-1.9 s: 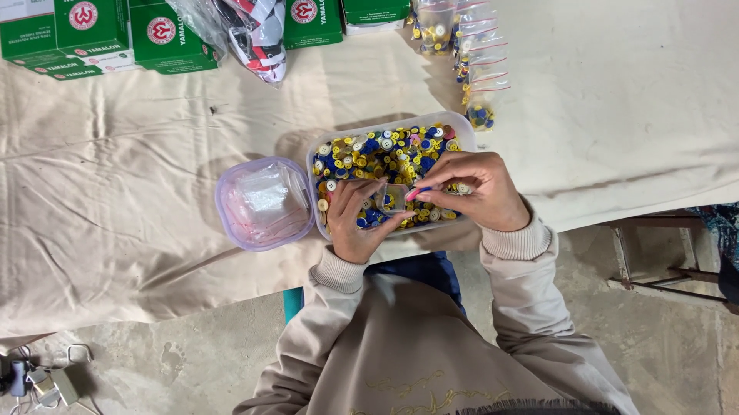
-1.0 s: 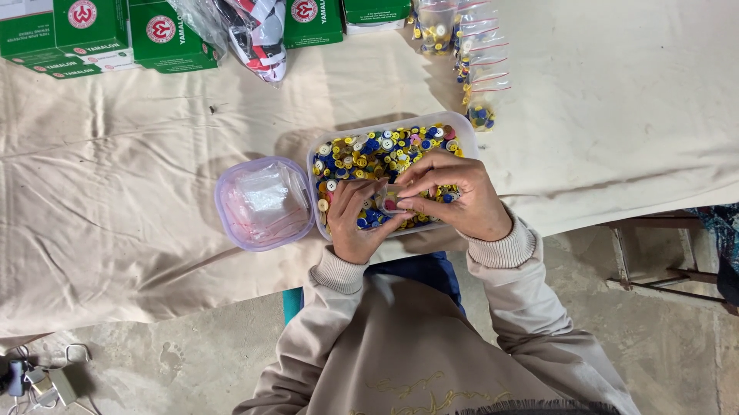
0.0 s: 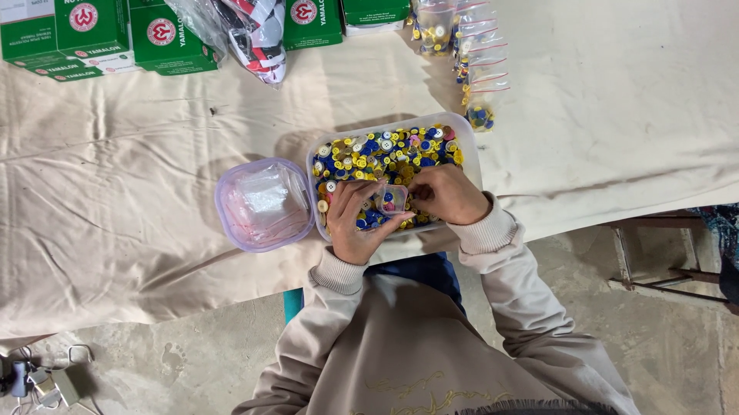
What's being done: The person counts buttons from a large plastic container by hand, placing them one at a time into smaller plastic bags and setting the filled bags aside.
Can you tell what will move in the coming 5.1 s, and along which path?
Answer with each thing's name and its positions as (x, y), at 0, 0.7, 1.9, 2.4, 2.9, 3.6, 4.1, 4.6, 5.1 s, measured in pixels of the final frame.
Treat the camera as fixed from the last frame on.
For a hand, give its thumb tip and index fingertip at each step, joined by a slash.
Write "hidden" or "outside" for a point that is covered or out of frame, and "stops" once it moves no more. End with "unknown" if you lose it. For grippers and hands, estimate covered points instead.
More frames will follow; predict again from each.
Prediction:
pinch of blue, white and yellow buttons: hidden hidden hidden hidden hidden (425, 176) (406, 190) (399, 192) hidden
right hand: (410, 201)/(409, 194) (406, 205)/(401, 186) (406, 193)/(398, 170) (422, 193)/(417, 174) (419, 192)/(420, 180) (424, 185)/(425, 170) (403, 200)/(403, 187) (403, 194)/(396, 192) (415, 174)/(411, 169)

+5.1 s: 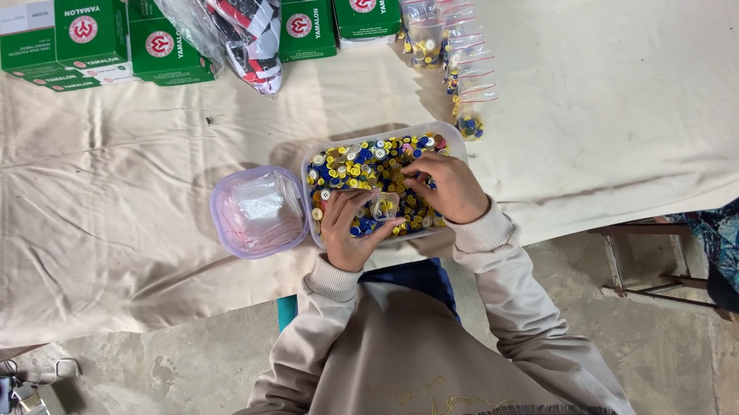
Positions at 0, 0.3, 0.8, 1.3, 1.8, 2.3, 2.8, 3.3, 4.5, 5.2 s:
small clear zip bag: (385, 206) (384, 206) (386, 208) (384, 209) (386, 210) (389, 192) (406, 198) (403, 183) (425, 41) (416, 43)
pinch of yellow and white buttons: hidden hidden (417, 184) (399, 200) hidden hidden hidden hidden hidden hidden
left hand: (398, 214)/(376, 191) (399, 215)/(376, 190) (400, 217)/(378, 192) (401, 215)/(379, 192) (405, 210)/(377, 196) (412, 184)/(366, 133) (426, 211)/(423, 190) (415, 169)/(419, 173) (233, 202)/(228, 192) (233, 202)/(233, 192)
right hand: (407, 181)/(403, 176) (402, 193)/(399, 180) (415, 189)/(412, 178) (396, 208)/(392, 195) (415, 195)/(416, 185) (399, 205)/(404, 187) (405, 180)/(408, 175) (404, 153)/(404, 153) (421, 46)/(425, 31) (417, 128)/(417, 120)

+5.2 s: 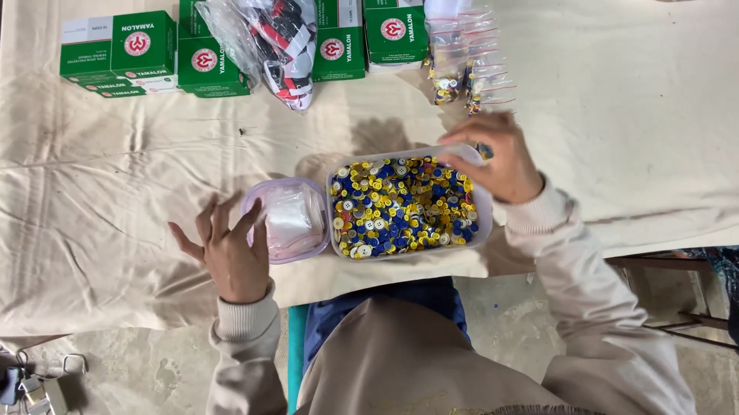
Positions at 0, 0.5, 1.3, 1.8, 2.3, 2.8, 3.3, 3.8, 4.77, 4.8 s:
small clear zip bag: (285, 217) (355, 221) (391, 237) (377, 220) (397, 232) (401, 237) (406, 230) (374, 220) (404, 219) (403, 219)
left hand: (261, 213)/(262, 204) (355, 235)/(363, 247) (383, 244)/(383, 252) (399, 247)/(399, 252) (390, 225)/(404, 216) (401, 233)/(402, 198) (407, 229)/(407, 214) (391, 224)/(365, 192) (416, 229)/(392, 194) (416, 229)/(392, 194)
right hand: (442, 154)/(442, 147) (397, 228)/(390, 233) (402, 239)/(406, 242) (404, 231)/(398, 232) (398, 234)/(395, 242) (407, 245)/(408, 226) (402, 230)/(409, 223) (412, 219)/(416, 213) (419, 218)/(421, 204) (418, 218)/(420, 204)

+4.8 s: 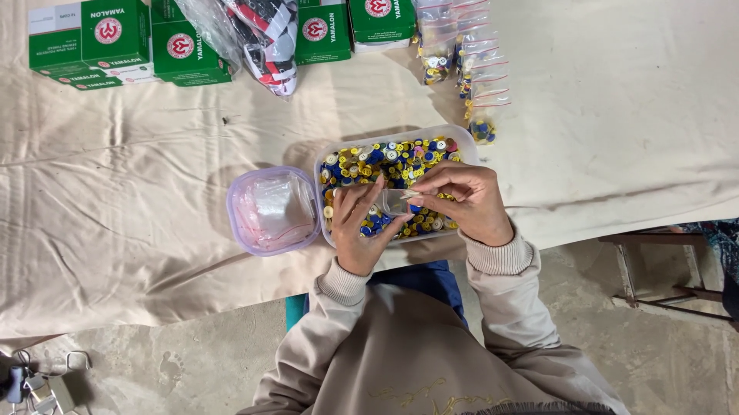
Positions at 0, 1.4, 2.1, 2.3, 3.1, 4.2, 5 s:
small clear zip bag: (395, 202) (379, 202) (381, 205) (384, 205) (391, 203) stops
pinch of blue and yellow buttons: hidden hidden hidden (422, 182) (403, 197) (403, 202) hidden
left hand: (408, 211)/(382, 176) (394, 209)/(371, 175) (395, 214)/(366, 180) (399, 214)/(371, 180) (404, 215)/(378, 179) stops
right hand: (410, 200)/(412, 185) (412, 176)/(406, 168) (408, 194)/(407, 183) (420, 189)/(418, 174) (403, 203)/(398, 190) (402, 211)/(391, 192) (406, 181)/(403, 169)

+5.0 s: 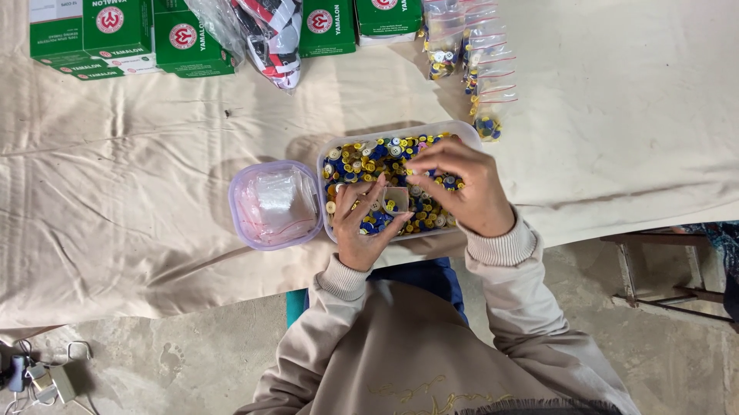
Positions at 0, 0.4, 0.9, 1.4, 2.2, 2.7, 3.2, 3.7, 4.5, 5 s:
right hand: (410, 177)/(407, 165) (402, 160)/(397, 145) (403, 162)/(408, 161) (419, 182)/(413, 171) (416, 154)/(413, 145) (418, 172)/(414, 156) (420, 167)/(419, 156) (407, 193)/(403, 179) (402, 201)/(398, 185) (399, 193)/(397, 185)

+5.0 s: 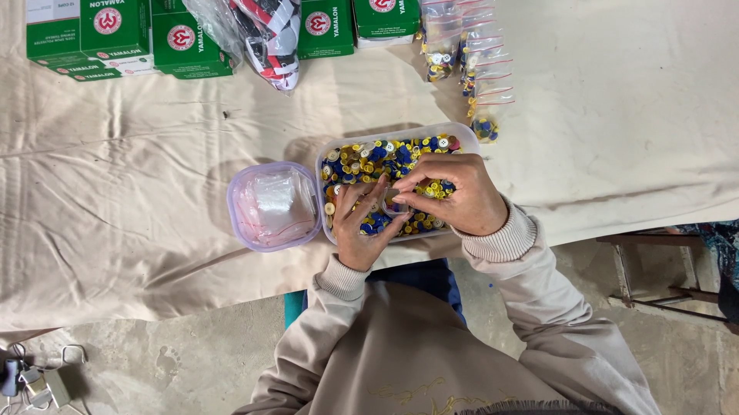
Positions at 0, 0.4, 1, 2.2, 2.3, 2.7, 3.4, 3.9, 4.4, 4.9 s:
right hand: (397, 194)/(395, 186) (414, 163)/(412, 155) (415, 181)/(413, 165) (416, 210)/(410, 189) (414, 211)/(408, 190) (411, 211)/(406, 194) (409, 200)/(407, 189) stops

